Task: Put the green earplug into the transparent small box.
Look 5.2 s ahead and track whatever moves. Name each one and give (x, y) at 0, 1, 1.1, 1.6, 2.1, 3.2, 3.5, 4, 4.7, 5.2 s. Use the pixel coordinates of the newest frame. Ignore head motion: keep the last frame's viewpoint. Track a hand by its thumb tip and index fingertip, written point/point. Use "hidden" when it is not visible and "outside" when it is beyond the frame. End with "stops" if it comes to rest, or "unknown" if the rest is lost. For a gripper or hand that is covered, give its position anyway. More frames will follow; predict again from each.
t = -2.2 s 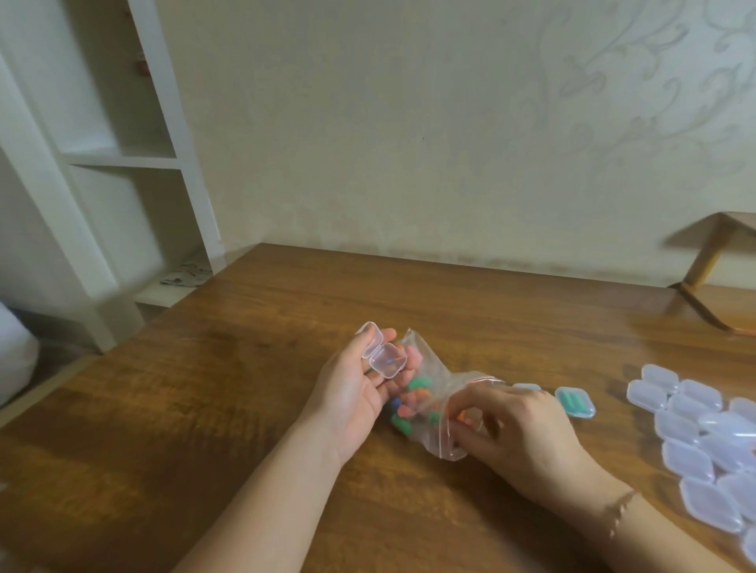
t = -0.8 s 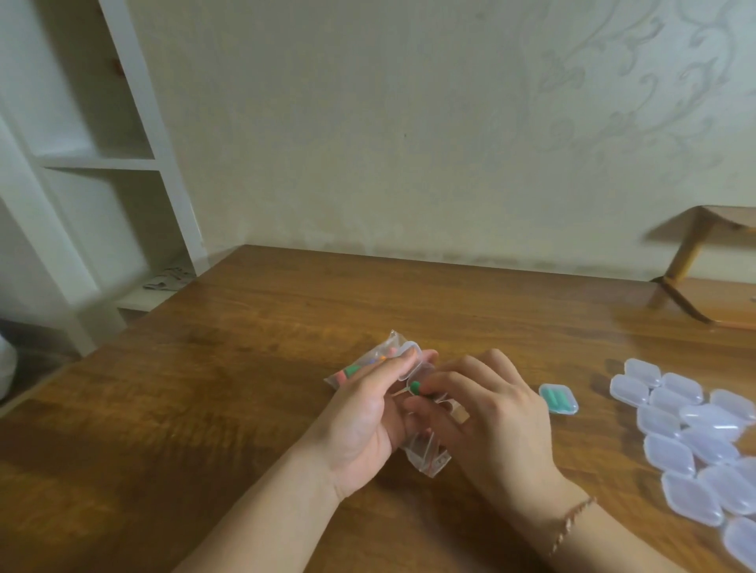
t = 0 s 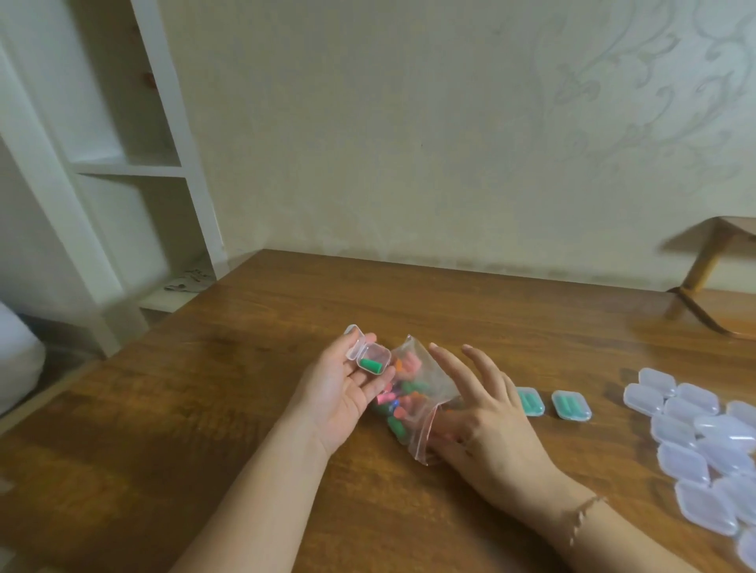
small transparent box: (372, 357) (401, 364) (425, 379) (452, 403) (456, 396) (539, 399) (515, 393) (508, 394) stops
small transparent box: (571, 405) (571, 405) (571, 405) (571, 405) (571, 405) (601, 407) (575, 403) stops
small transparent box: (644, 398) (644, 398) (644, 398) (644, 398) (644, 398) hidden hidden (657, 398) (548, 379) (552, 379)
green earplug: (371, 365) (398, 374) (421, 389) (447, 413) hidden hidden hidden (502, 394) stops
green earplug: hidden (508, 371) (502, 374) (454, 399) hidden hidden hidden (513, 395) stops
left hand: (366, 328)/(370, 329) (395, 335)/(413, 340) (420, 349)/(438, 356) (454, 369)/(480, 375) (475, 412)/(460, 326) (571, 411)/(562, 370) (546, 408)/(538, 365) (520, 432)/(521, 349) (527, 383)/(552, 384) (567, 403)/(548, 370)
right hand: (418, 440)/(415, 436) (503, 383)/(518, 379) (495, 377)/(504, 376) (457, 405)/(461, 405) (474, 382)/(467, 384) (597, 381)/(597, 385) (576, 370)/(582, 373) (633, 394)/(617, 364) (541, 412)/(547, 380) (539, 405)/(543, 366)

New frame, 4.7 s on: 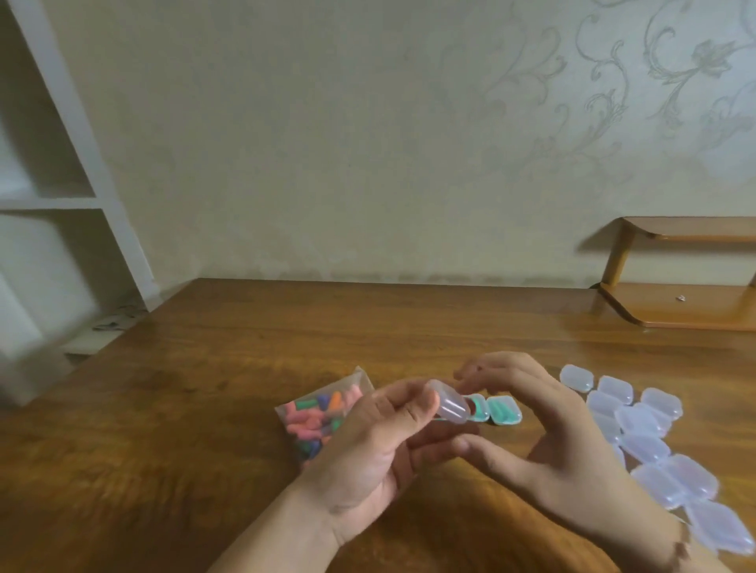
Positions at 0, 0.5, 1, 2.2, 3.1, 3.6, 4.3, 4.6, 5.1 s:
clear zip bag of colorful earplugs: (325, 419) (325, 419) (325, 419) (325, 419) (336, 428) (337, 427) (299, 451) stops
small transparent box: (448, 402) (446, 403) (443, 415) (312, 350) (286, 384) (293, 387) (310, 389) (307, 381) (306, 371)
green earplug: hidden hidden hidden hidden hidden hidden (371, 383) (333, 359) (315, 379)
left hand: (440, 403)/(464, 401) (466, 424)/(459, 387) (466, 416)/(460, 393) (324, 327)/(342, 332) (288, 343)/(325, 358) (297, 347)/(331, 358) (304, 353)/(340, 358) (292, 349)/(334, 354) (302, 350)/(340, 350)
right hand: (451, 434)/(457, 398) (451, 425)/(452, 384) (452, 426)/(456, 413) (439, 454)/(432, 447) (392, 460)/(395, 446) (389, 444)/(389, 438) (366, 402)/(370, 386) (328, 368)/(321, 361) (304, 395)/(316, 385)

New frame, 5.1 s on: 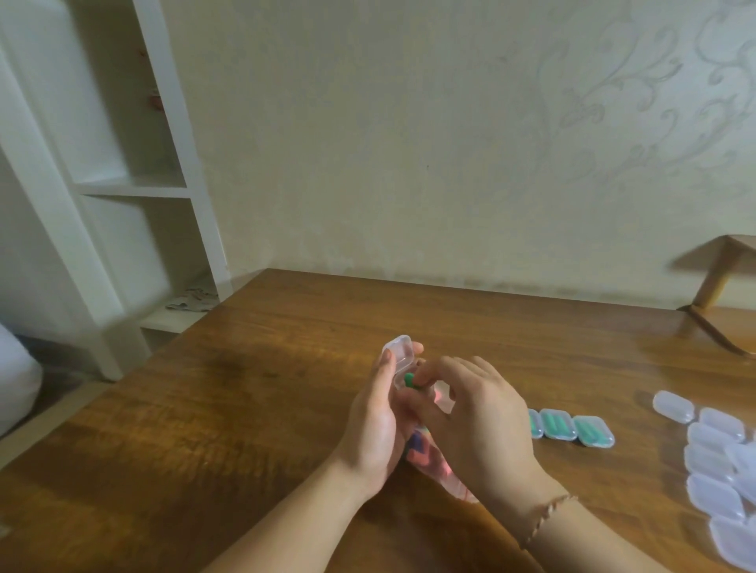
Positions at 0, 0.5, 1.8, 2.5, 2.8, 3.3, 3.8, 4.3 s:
clear zip bag of colorful earplugs: (435, 455) (435, 455) (434, 429) (409, 422) stops
small transparent box: (404, 370) (392, 375) (391, 379) (482, 406) (482, 408) (480, 410) (558, 402) (650, 420)
green earplug: (410, 378) (392, 383) (390, 386) (478, 416) (478, 417) (480, 422) hidden hidden
green earplug: hidden hidden hidden (508, 388) (497, 399) (485, 408) hidden hidden
left hand: (396, 348)/(429, 352) (379, 345)/(410, 349) (373, 344)/(402, 344) (458, 368)/(495, 375) (464, 368)/(500, 374) (478, 379)/(509, 372) (574, 408)/(586, 355) (666, 428)/(661, 377)
right hand: (400, 393)/(410, 384) (509, 380)/(513, 397) (441, 429)/(426, 409) (510, 402)/(515, 390) (498, 415)/(499, 410) (557, 376)/(528, 385) (573, 411)/(560, 384) (743, 368)/(746, 369)

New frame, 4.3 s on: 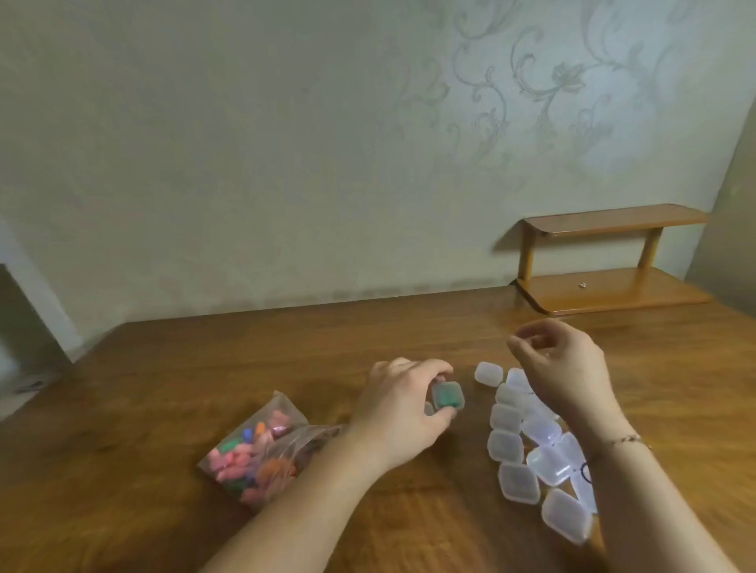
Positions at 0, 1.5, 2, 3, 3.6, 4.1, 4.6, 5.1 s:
small transparent box: (446, 396) (446, 412) stops
small transparent box: hidden (553, 390) (532, 367) (374, 398) (402, 417) (212, 393) (193, 424) (202, 428)
left hand: (458, 399)/(454, 355) (524, 467)/(516, 412) (459, 467)/(457, 434) (365, 404)/(398, 396) (390, 417)/(420, 397) (207, 371)/(240, 366) (175, 400)/(213, 399) (182, 400)/(220, 400)
right hand: (506, 333)/(512, 333) (537, 392)/(522, 378) (517, 375)/(501, 346) (382, 410)/(389, 407) (391, 370)/(394, 370) (322, 492)/(315, 488) (251, 498)/(268, 501) (237, 475)/(249, 456)

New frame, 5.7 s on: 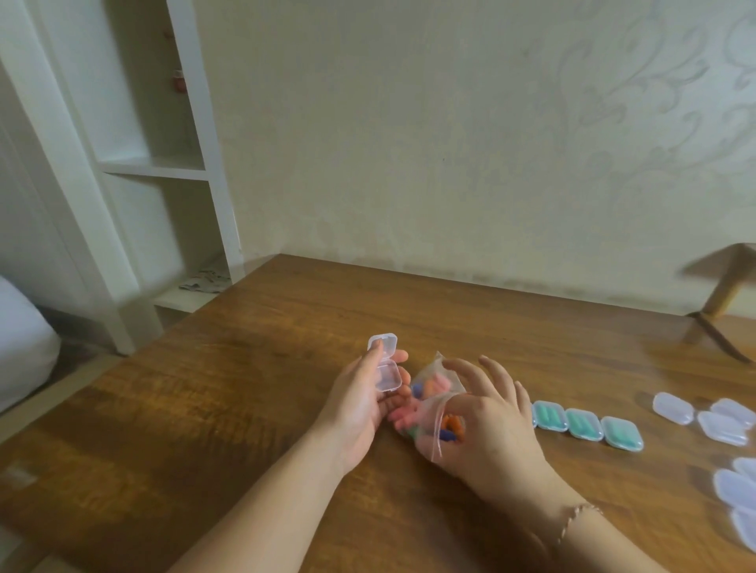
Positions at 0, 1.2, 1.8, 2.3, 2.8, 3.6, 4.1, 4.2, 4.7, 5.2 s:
clear zip bag of colorful earplugs: (430, 408) (441, 420) (439, 422) (432, 417) (424, 413) (416, 413) (445, 420) (454, 416) stops
small transparent box: (386, 371) (416, 375) (369, 355) (374, 360) (373, 365) (363, 369) (364, 365) (355, 354) (521, 378) (534, 411)
green earplug: hidden (411, 381) (391, 372) (378, 366) (377, 367) (366, 374) (367, 371) (360, 358) (519, 382) (538, 417)
green earplug: hidden hidden (398, 399) (398, 399) (398, 404) (397, 411) (493, 417) (534, 408) (640, 376) (582, 403)
left hand: (381, 338)/(409, 351) (403, 344)/(449, 368) (373, 326)/(384, 337) (392, 382)/(388, 348) (395, 394)/(388, 342) (384, 397)/(372, 347) (390, 396)/(378, 347) (386, 369)/(373, 341) (536, 354)/(541, 352) (525, 364)/(561, 386)
right hand: (408, 434)/(414, 419) (414, 413)/(411, 401) (474, 433)/(489, 461) (454, 420)/(446, 422) (432, 416)/(424, 401) (425, 420)/(411, 386) (489, 430)/(490, 422) (526, 424)/(531, 412) (619, 383)/(624, 374) (560, 415)/(573, 414)

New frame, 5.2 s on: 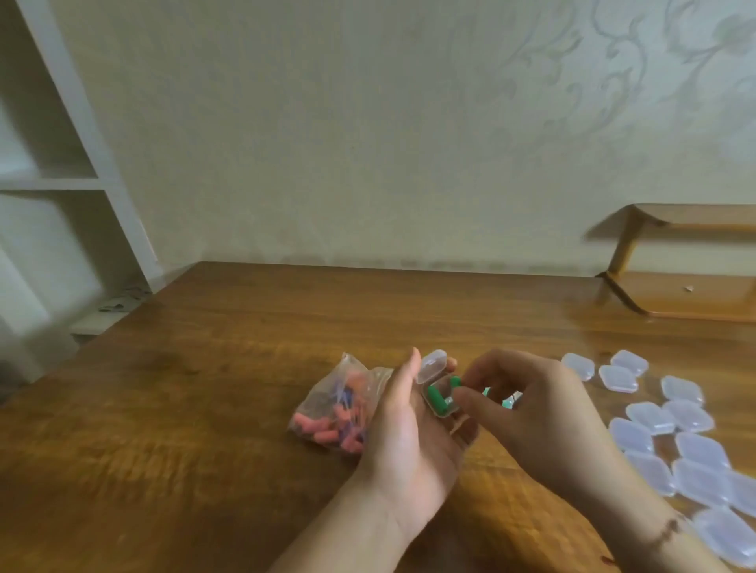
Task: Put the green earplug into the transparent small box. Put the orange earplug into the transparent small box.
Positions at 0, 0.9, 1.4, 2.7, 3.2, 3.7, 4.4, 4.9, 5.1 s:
clear zip bag of colorful earplugs: (340, 410) (340, 410) (340, 410) (340, 410) (340, 410) (340, 410) (363, 418) stops
small transparent box: (442, 392) (455, 390) (542, 375) (565, 403) (565, 403) (565, 403) (565, 403) hidden hidden
small transparent box: (630, 436) (630, 436) (630, 436) (611, 376) (433, 346) (379, 352) (306, 347) (318, 345) (337, 347)
orange earplug: hidden hidden hidden hidden hidden hidden hidden (414, 402) (400, 354)
left hand: (419, 349)/(460, 364) (475, 395)/(472, 338) (559, 395)/(547, 330) (650, 422)/(632, 341) (450, 345)/(445, 318) (397, 371)/(393, 328) (284, 309)/(320, 325) (286, 308)/(329, 320) (304, 316)/(350, 322)
right hand: (454, 395)/(463, 393) (466, 390)/(463, 371) (554, 360)/(565, 362) (615, 392)/(622, 382) (455, 357)/(459, 347) (385, 332)/(385, 337) (392, 412)/(403, 413) (408, 403)/(427, 404) (391, 373)/(406, 358)

